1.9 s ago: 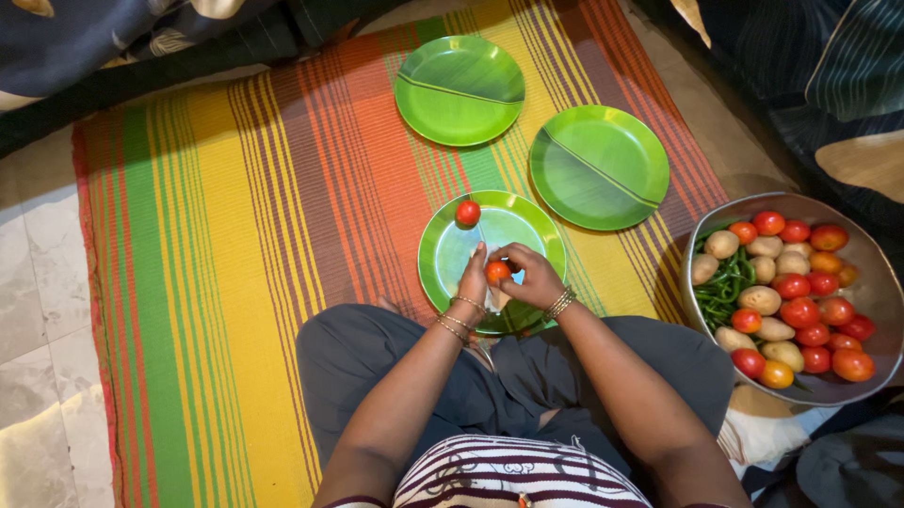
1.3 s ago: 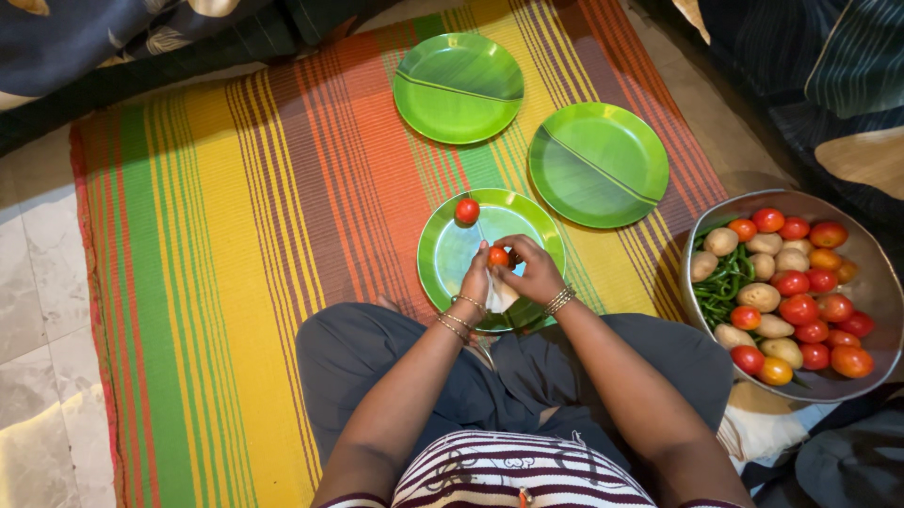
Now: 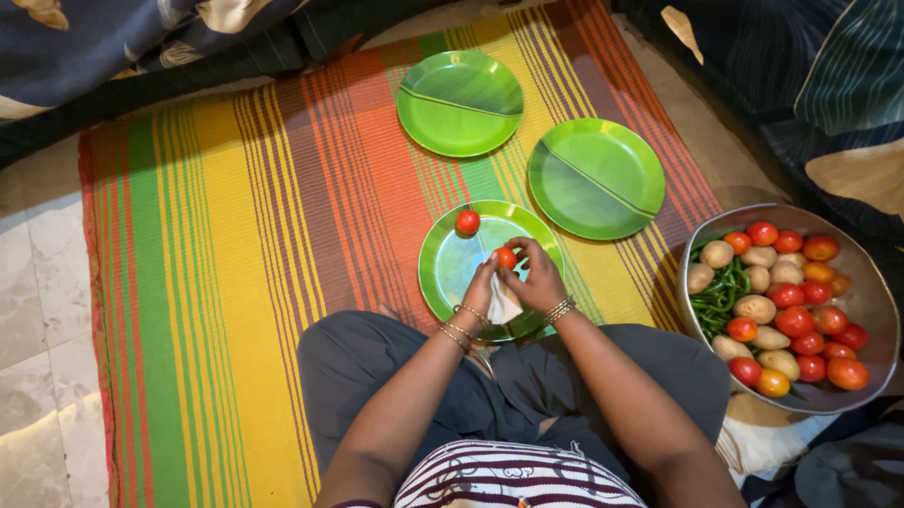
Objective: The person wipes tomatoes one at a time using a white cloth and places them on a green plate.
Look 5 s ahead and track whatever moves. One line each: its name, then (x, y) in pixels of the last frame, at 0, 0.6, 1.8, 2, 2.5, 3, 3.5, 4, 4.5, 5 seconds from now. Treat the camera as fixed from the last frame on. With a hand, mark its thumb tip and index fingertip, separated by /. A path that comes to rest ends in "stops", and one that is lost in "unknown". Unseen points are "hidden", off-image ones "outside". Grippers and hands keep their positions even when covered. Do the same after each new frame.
small red tomato: (504, 258) (503, 259) (496, 268) (496, 266) (491, 264) (494, 258) (494, 277) (485, 261) (490, 275) (490, 273)
left hand: (492, 254)/(506, 259) (491, 255)/(508, 259) (479, 250)/(497, 255) (476, 251)/(492, 253) (472, 250)/(494, 253) (481, 250)/(493, 248) (477, 248)/(496, 251) (467, 246)/(488, 249) stops
right hand: (501, 271)/(511, 244) (499, 271)/(511, 241) (493, 282)/(497, 255) (491, 282)/(495, 252) (491, 280)/(499, 252) (492, 279)/(503, 249) (492, 285)/(494, 267) (488, 281)/(492, 250) (494, 280)/(496, 273) (492, 288)/(487, 258)

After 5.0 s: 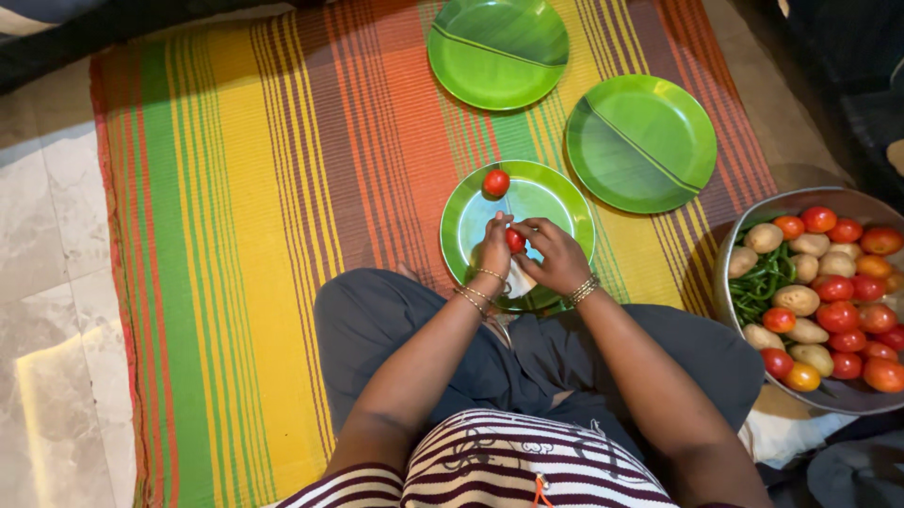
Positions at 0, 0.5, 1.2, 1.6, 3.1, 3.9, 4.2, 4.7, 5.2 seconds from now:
small red tomato: (514, 240) (511, 249) (522, 244) (525, 235) (536, 219) (527, 187) (526, 184) (516, 166) (516, 166)
larger red tomato: (838, 316) (838, 316) (838, 316) (838, 316) (838, 316) (838, 316) (838, 316) (856, 297) (874, 278)
white cloth: (518, 278) (512, 279) (511, 256) (520, 263) (476, 209) (448, 187) (443, 189) stops
left hand: (496, 215)/(513, 215) (489, 205)/(510, 208) (495, 207)/(516, 210) (510, 215)/(532, 227) (468, 197)/(471, 194) (437, 177)/(443, 170) stops
right hand: (516, 256)/(514, 225) (515, 268)/(512, 236) (516, 259)/(524, 230) (522, 250)/(524, 219) (528, 235)/(543, 208) (520, 198)/(534, 178) (515, 196)/(538, 168) (790, 270)/(810, 258) (828, 270)/(851, 257)

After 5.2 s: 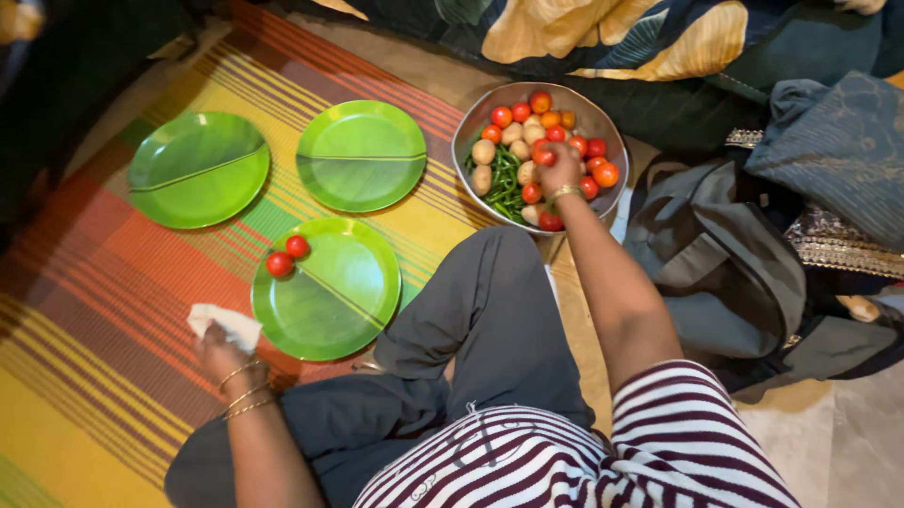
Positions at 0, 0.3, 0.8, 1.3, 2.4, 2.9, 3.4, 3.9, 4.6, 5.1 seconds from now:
larger red tomato: (544, 154) (549, 178) (407, 289) (389, 326) (283, 333) (290, 314) (254, 332) (260, 328) (251, 325) (251, 323)
white cloth: (225, 326) (334, 308) (333, 331) (279, 327) (242, 348) (272, 322) (272, 315) (291, 325) (267, 306) (265, 304)
left hand: (213, 323)/(216, 314) (320, 293)/(333, 291) (301, 339)/(311, 325) (232, 332)/(250, 301) (188, 366)/(219, 310) (247, 316)/(269, 294) (279, 311)/(272, 293) (263, 305)/(286, 296) (258, 304)/(272, 298) (264, 305)/(275, 291)
right hand: (539, 161)/(543, 144) (566, 168)/(547, 157) (398, 253)/(400, 251) (368, 289)/(373, 287) (331, 251)/(307, 267) (317, 278)/(312, 289) (295, 301)/(293, 296) (287, 321)/(280, 302) (286, 335)/(271, 295) (291, 330)/(277, 288)

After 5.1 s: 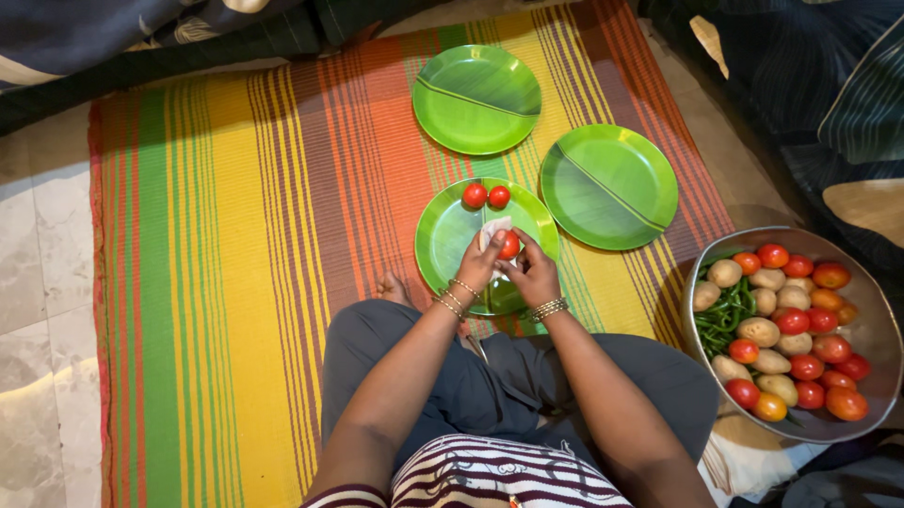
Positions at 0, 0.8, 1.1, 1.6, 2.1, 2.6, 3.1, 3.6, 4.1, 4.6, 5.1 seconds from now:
larger red tomato: (507, 246) (507, 246) (505, 245) (508, 249) (529, 241) (504, 242) (498, 246) (493, 255) (499, 254) (521, 240) (505, 254)
left hand: (499, 234)/(504, 228) (498, 235)/(502, 232) (501, 236)/(502, 236) (493, 231)/(501, 232) (482, 227)/(492, 226) stops
right hand: (500, 267)/(515, 229) (504, 259)/(514, 245) (504, 259)/(511, 242) (504, 259)/(514, 234) (528, 243)/(535, 238) (503, 258)/(518, 226) (497, 265)/(511, 235) (495, 270)/(504, 243) (491, 271)/(507, 239) (510, 254)/(534, 228) (501, 270)/(511, 241)

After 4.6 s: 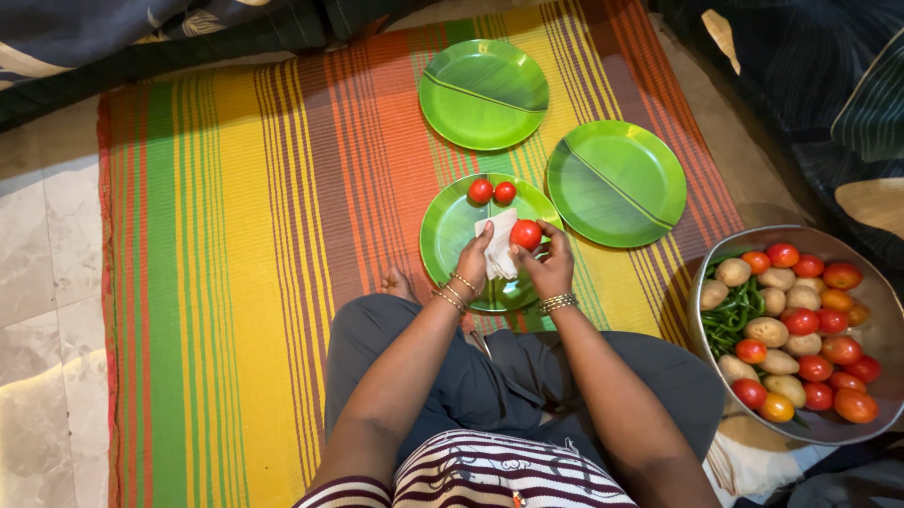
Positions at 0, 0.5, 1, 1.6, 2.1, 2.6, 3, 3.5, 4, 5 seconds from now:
larger red tomato: (525, 236) (509, 249) (505, 275) (561, 255) (555, 286) (531, 241) (536, 231) (530, 234) stops
white cloth: (499, 244) (493, 244) (496, 241) (479, 232) (480, 234) (505, 222) (508, 224) (508, 220) (521, 217) (528, 214)
left hand: (487, 222)/(509, 227) (484, 220)/(513, 215) (482, 219)/(511, 212) (446, 213)/(476, 210) (447, 212)/(479, 204) (509, 231)/(513, 224) (511, 230)/(514, 219) (522, 243)/(519, 218) (521, 243)/(516, 220) (525, 239)/(520, 236)
right hand: (514, 250)/(538, 224) (504, 265)/(514, 237) (498, 284)/(501, 264) (591, 262)/(551, 231) (590, 296)/(549, 258) (525, 258)/(536, 215) (526, 247)/(547, 212) (532, 244)/(539, 211) (555, 233)/(553, 228) (559, 230)/(561, 224)

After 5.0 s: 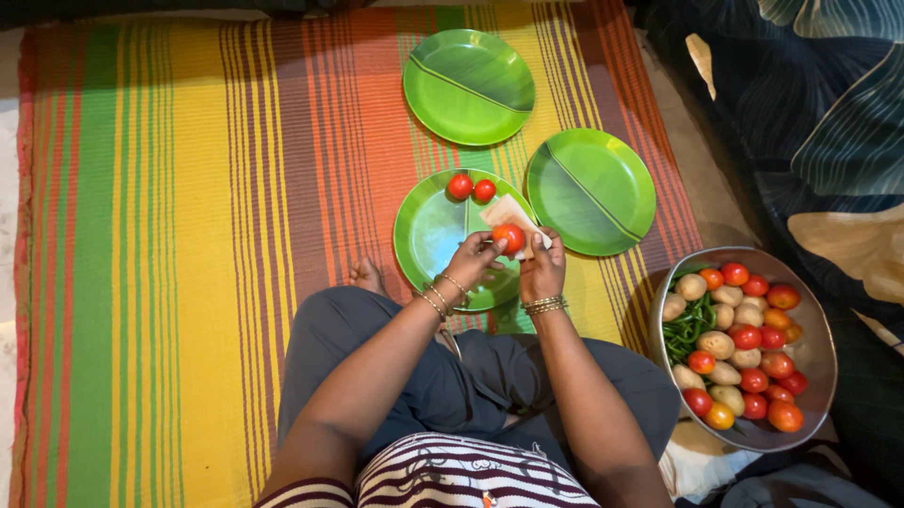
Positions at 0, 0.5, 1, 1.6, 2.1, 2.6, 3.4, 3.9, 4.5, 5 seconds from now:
larger red tomato: (507, 238) (490, 231) (497, 234) (516, 243) (520, 244) (508, 239) (520, 242) (521, 242) (523, 244) (512, 243)
white cloth: (508, 216) (509, 230) (512, 227) (528, 232) (534, 230) (526, 232) (533, 231) (539, 231) (545, 233) (528, 229)
left hand: (503, 241)/(495, 237) (498, 238)/(490, 229) (500, 248)/(492, 224) (510, 260)/(508, 228) (500, 252)/(507, 234) (511, 260)/(503, 232) (505, 251)/(509, 235) (506, 252)/(505, 232) (515, 264)/(512, 230) (515, 266)/(507, 223)
right hand: (538, 235)/(540, 229) (533, 242)/(531, 241) (509, 240)/(517, 217) (540, 232)/(524, 220) (550, 230)/(517, 218) (530, 233)/(519, 220) (555, 232)/(517, 223) (556, 232)/(530, 228) (559, 232)/(535, 230) (538, 234)/(523, 224)

